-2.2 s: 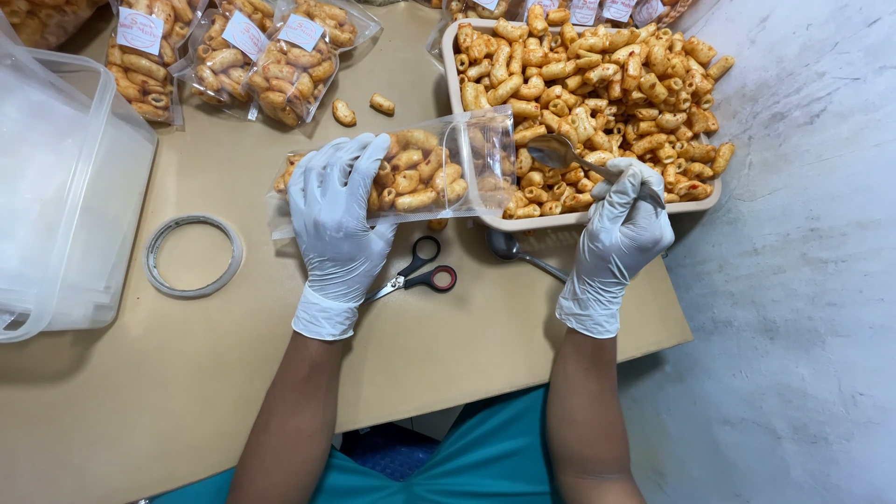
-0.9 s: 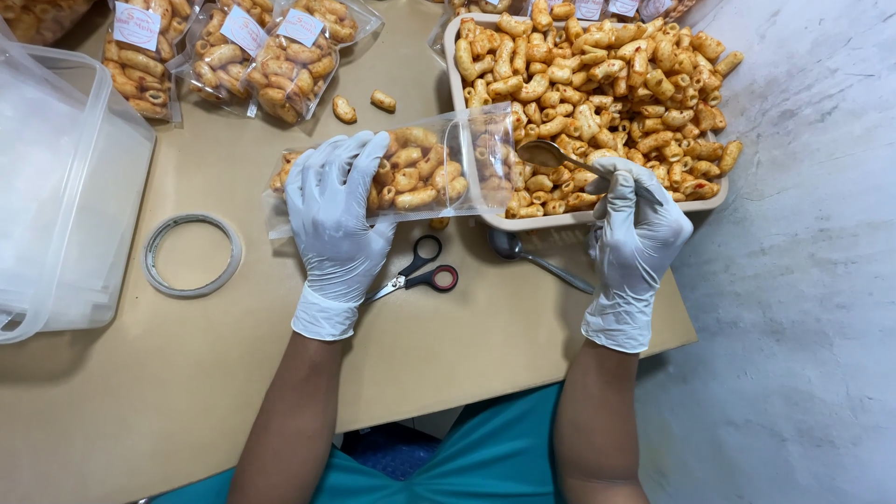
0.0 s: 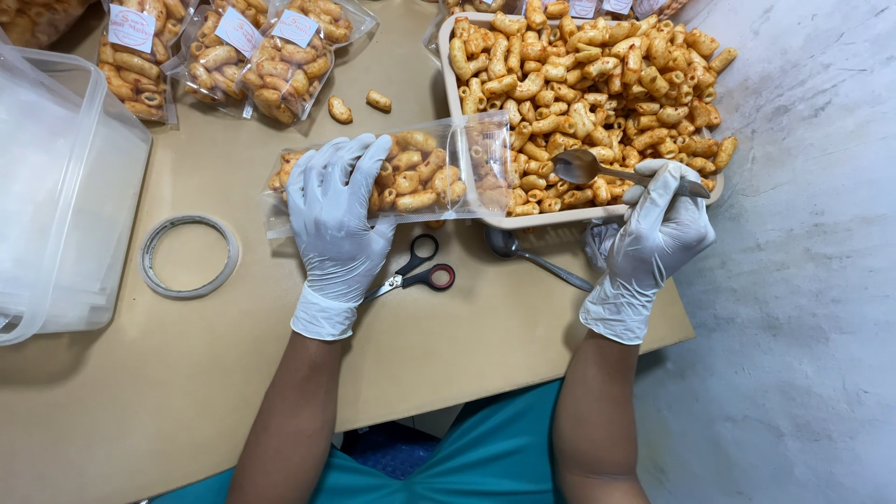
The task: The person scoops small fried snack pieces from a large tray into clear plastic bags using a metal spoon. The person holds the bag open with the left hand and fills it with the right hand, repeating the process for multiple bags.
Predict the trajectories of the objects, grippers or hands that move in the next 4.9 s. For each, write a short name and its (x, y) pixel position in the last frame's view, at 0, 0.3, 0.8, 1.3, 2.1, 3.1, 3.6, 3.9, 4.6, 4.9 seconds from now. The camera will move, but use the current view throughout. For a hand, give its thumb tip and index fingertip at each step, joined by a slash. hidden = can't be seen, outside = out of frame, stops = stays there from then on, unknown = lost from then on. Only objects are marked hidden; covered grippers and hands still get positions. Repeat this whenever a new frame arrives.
metal spoon: (619, 174) (591, 172) (572, 168) (567, 173) (553, 172) (593, 174) (522, 175) (602, 163) (598, 166) (567, 175)
right hand: (677, 164)/(641, 170) (641, 158)/(609, 167) (621, 153)/(590, 161) (621, 155)/(590, 163) (606, 155)/(577, 164) (646, 157)/(612, 165) (562, 171)/(539, 170) (676, 169)/(640, 165) (649, 159)/(619, 166) (613, 160)/(586, 169)

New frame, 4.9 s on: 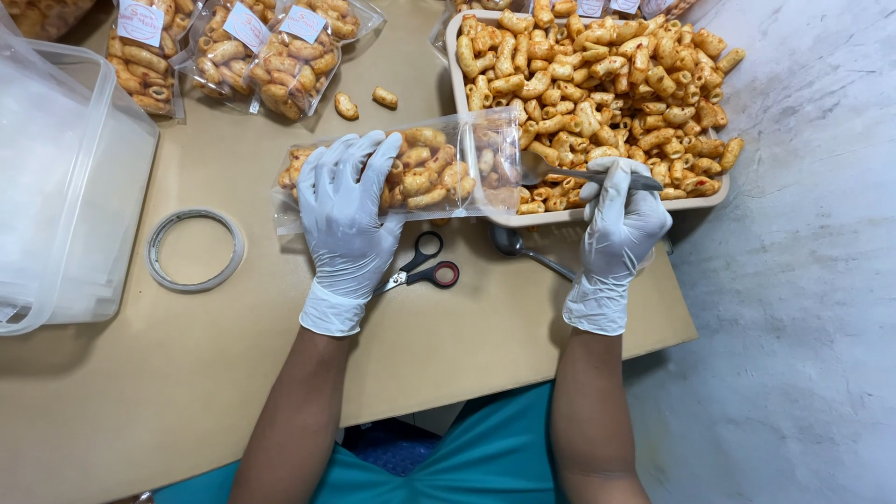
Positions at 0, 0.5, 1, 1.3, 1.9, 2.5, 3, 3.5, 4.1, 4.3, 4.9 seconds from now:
metal spoon: (574, 174) (573, 175) (573, 178) (616, 178) (634, 165) (605, 174) (629, 178) (588, 164) (576, 173) (556, 173) (591, 170)
right hand: (620, 158)/(592, 168) (630, 155)/(599, 165) (628, 155)/(596, 166) (669, 157)/(639, 167) (699, 171)/(665, 165) (660, 158)/(624, 167) (697, 167)/(656, 170) (665, 172)/(626, 160) (624, 161)/(595, 171) (600, 155)/(575, 167) (646, 159)/(616, 164)

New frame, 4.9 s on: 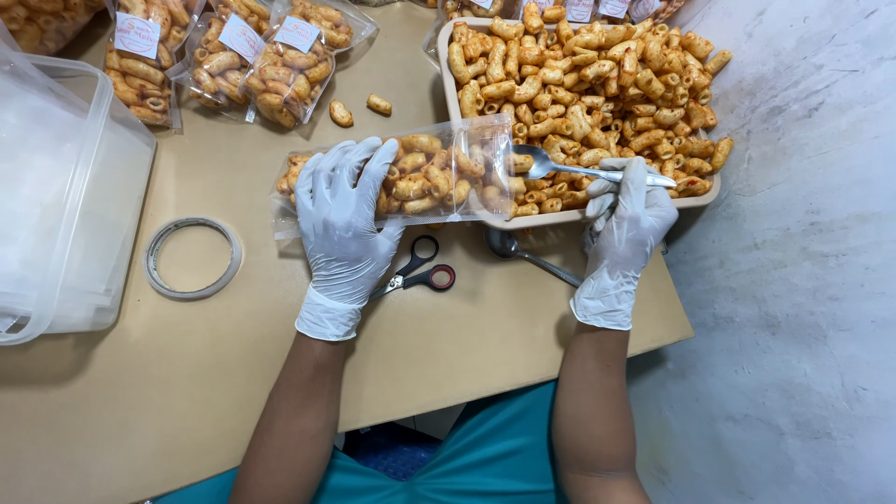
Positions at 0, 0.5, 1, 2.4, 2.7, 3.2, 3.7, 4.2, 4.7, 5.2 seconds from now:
metal spoon: (582, 171) (555, 176) (529, 188) (560, 179) (573, 173) (617, 169) (561, 177) (592, 178) (568, 170) (569, 176)
right hand: (636, 159)/(607, 165) (611, 164)/(584, 166) (570, 186)/(548, 185) (604, 156)/(574, 167) (620, 156)/(590, 164) (688, 170)/(652, 164) (625, 176)/(596, 173) (641, 161)/(613, 169) (613, 156)/(587, 163) (620, 157)/(592, 168)

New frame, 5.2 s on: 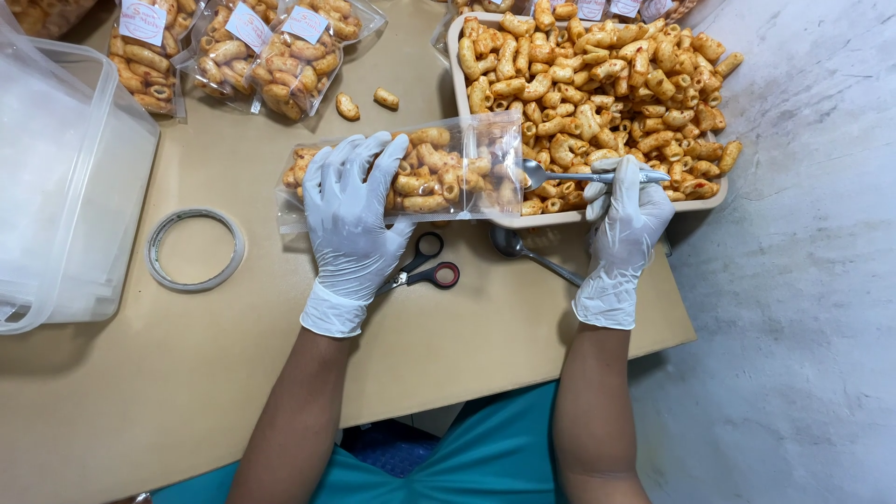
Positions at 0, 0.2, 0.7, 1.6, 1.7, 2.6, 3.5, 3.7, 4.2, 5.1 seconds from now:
metal spoon: (577, 176) (585, 176) (585, 177) (563, 176) (565, 175) (605, 174) (573, 176) (572, 176) (592, 174) (611, 182)
right hand: (630, 159)/(601, 169) (639, 156)/(608, 164) (643, 159)/(611, 164) (611, 157)/(587, 165) (611, 157)/(587, 164) (670, 167)/(636, 169) (606, 163)/(584, 173) (607, 162)/(582, 175) (638, 161)/(608, 168) (673, 167)/(639, 174)

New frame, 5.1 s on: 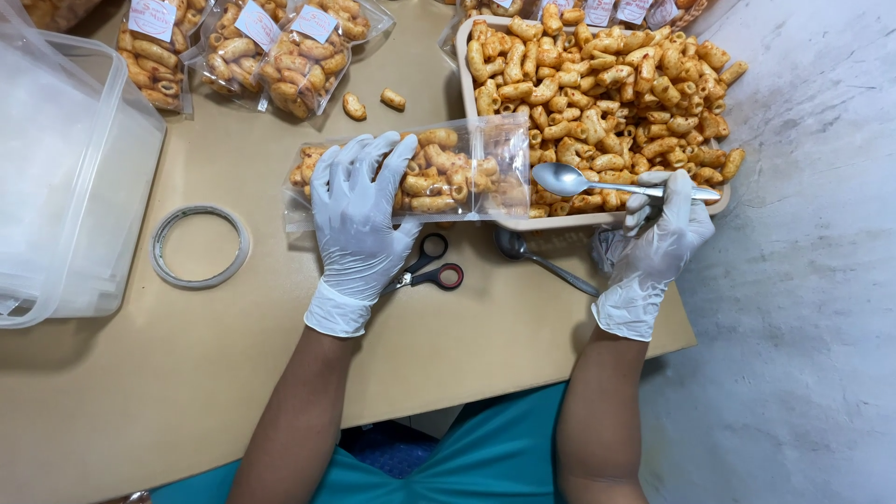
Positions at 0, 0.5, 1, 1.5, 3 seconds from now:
metal spoon: (616, 186) (597, 184) (596, 191) (613, 188) (653, 163)
right hand: (678, 172)/(644, 179) (654, 165)/(620, 174) (646, 164)/(614, 177) (676, 173)/(639, 177) (695, 167)/(672, 164)

